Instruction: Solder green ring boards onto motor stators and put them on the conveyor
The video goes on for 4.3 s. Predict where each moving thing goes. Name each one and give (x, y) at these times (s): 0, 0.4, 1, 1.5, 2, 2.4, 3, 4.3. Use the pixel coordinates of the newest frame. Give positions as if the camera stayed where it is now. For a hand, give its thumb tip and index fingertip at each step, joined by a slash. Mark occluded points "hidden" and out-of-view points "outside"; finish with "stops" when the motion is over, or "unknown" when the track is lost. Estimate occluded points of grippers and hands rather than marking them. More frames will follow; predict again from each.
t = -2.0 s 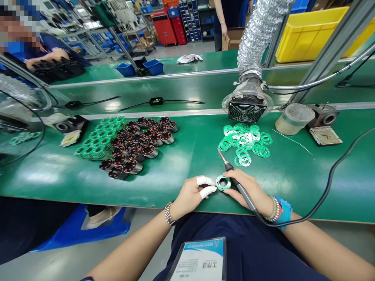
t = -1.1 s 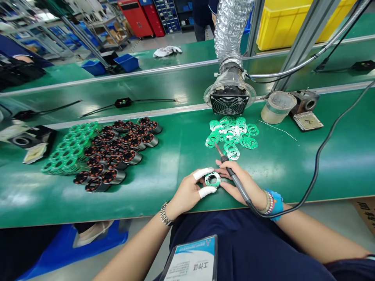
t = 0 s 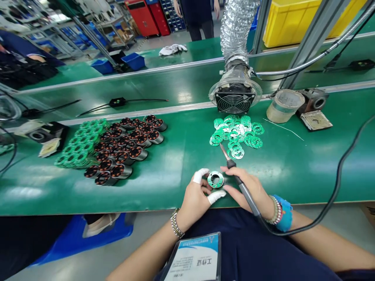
soldering iron: (243, 187) (235, 187) (234, 187) (234, 187) (234, 187) (235, 188) (229, 186) (227, 188)
motor stator with green ring board: (216, 180) (212, 184) (208, 183) (211, 183) (212, 182) (212, 182) (208, 183) (207, 181)
left hand: (223, 194)/(210, 173) (205, 187)/(210, 179) (209, 181)/(210, 182) (207, 184)/(211, 180) (210, 183)/(208, 188) (218, 179)/(212, 183) (208, 183)/(208, 193) (204, 186)/(207, 184)
right hand: (227, 187)/(225, 173) (222, 188)/(218, 175) (222, 188)/(217, 177) (222, 189)/(217, 177) (221, 189)/(217, 178) (221, 188)/(217, 178) (217, 187)/(213, 177) (214, 188)/(211, 178)

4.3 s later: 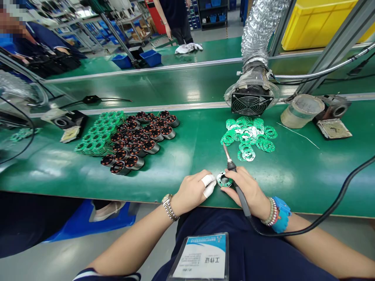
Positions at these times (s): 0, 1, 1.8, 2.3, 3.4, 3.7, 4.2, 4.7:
soldering iron: (238, 189) (253, 177) (302, 142) (267, 162) (251, 190) (252, 180) (255, 183) (269, 196)
motor stator with green ring board: (224, 180) (226, 177) (215, 76) (177, 98) stops
copper-wound motor stator: hidden hidden hidden hidden (212, 176) (213, 176) (220, 185) (219, 188)
green ring board: hidden hidden hidden (249, 155) (241, 184) (237, 181) (239, 183) (243, 180)
left hand: (214, 184)/(217, 183) (226, 186)/(220, 167) (213, 97)/(205, 91) (209, 115)/(207, 99) (218, 193)/(216, 171) (214, 190)/(209, 165) (223, 194)/(221, 177) (220, 196)/(225, 180)
right hand: (225, 188)/(223, 178) (237, 181)/(236, 168) (288, 138)/(287, 133) (257, 162)/(253, 154) (244, 188)/(235, 181) (240, 180)/(237, 172) (243, 179)/(240, 171) (256, 191)/(250, 188)

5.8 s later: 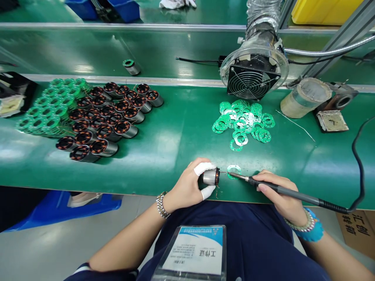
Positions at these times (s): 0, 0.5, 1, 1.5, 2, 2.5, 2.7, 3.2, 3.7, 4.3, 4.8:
soldering iron: (278, 190) (278, 190) (279, 189) (280, 189) (265, 190) (268, 181) (258, 181) (239, 170) (231, 173) (247, 184) (241, 187)
green ring board: (234, 171) (234, 171) (234, 171) (234, 171) (239, 175) (235, 176) (229, 177) (219, 165) (216, 172) stops
left hand: (212, 185)/(217, 168) (212, 184)/(217, 168) (213, 184)/(217, 168) (212, 184)/(217, 168) (215, 187)/(215, 166) (220, 186)/(217, 164) (224, 186)/(216, 163) (221, 183)/(216, 163) stops
right hand: (259, 185)/(253, 181) (258, 185)/(252, 180) (261, 185)/(254, 180) (259, 184)/(256, 178) (252, 184)/(245, 177) (236, 189)/(238, 165) (231, 192)/(230, 167) (218, 177)/(220, 155) (214, 184)/(208, 166) (235, 179)/(227, 172) (232, 179)/(223, 174)

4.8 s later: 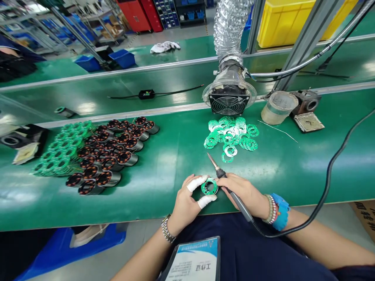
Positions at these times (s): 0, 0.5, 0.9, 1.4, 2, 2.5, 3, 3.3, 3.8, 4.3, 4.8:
soldering iron: (233, 196) (232, 194) (228, 192) (221, 186) (241, 195) (246, 193) (246, 192) (247, 192) (226, 190) (229, 193) (222, 199)
left hand: (215, 196)/(208, 178) (218, 208)/(205, 177) (203, 191)/(203, 190) (207, 187)/(204, 187) (205, 186)/(203, 188) (205, 186)/(203, 188) (205, 186)/(203, 187) (205, 185)/(203, 187) (202, 185)/(202, 185) (207, 195)/(207, 196) (207, 194)/(205, 195)
right hand: (225, 190)/(215, 186) (220, 194)/(213, 185) (214, 197)/(208, 184) (207, 183)/(200, 180) (225, 193)/(216, 186) (230, 191)/(222, 189) (230, 192)/(222, 189) (232, 191)/(225, 186) (213, 193)/(205, 183) (215, 193)/(207, 183) (211, 194)/(201, 193)

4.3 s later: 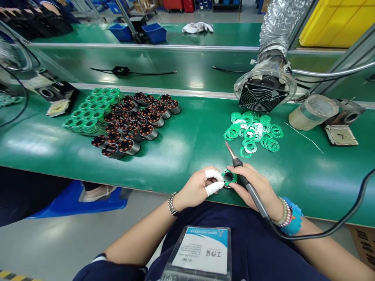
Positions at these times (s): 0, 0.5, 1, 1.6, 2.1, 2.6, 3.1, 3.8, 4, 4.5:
soldering iron: (249, 187) (242, 192) (266, 194) (272, 201) (269, 193) (250, 184) (252, 188) (258, 195) (268, 203) (278, 212)
left hand: (224, 184)/(223, 185) (226, 183)/(221, 184) (222, 179)/(219, 179) (222, 179)/(219, 179) (222, 179)/(218, 179) (218, 180)/(219, 179) (230, 185)/(224, 185) stops
right hand: (233, 184)/(229, 172) (230, 184)/(221, 180) (244, 184)/(238, 180) (251, 194)/(241, 189) (249, 187)/(241, 179) (233, 186)/(230, 171) (236, 184)/(233, 176) (241, 185)/(236, 182) (249, 194)/(242, 188) (255, 203)/(245, 198)

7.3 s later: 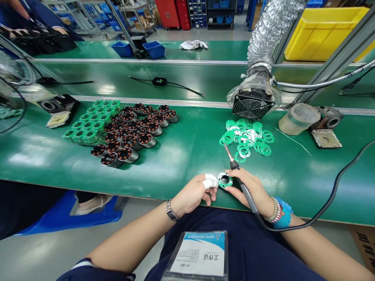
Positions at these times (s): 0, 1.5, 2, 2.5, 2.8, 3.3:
left hand: (217, 182)/(218, 192) (218, 181)/(214, 187) (219, 187)/(215, 197) (216, 191)/(217, 195) (217, 189)/(217, 191) (219, 188)/(216, 197)

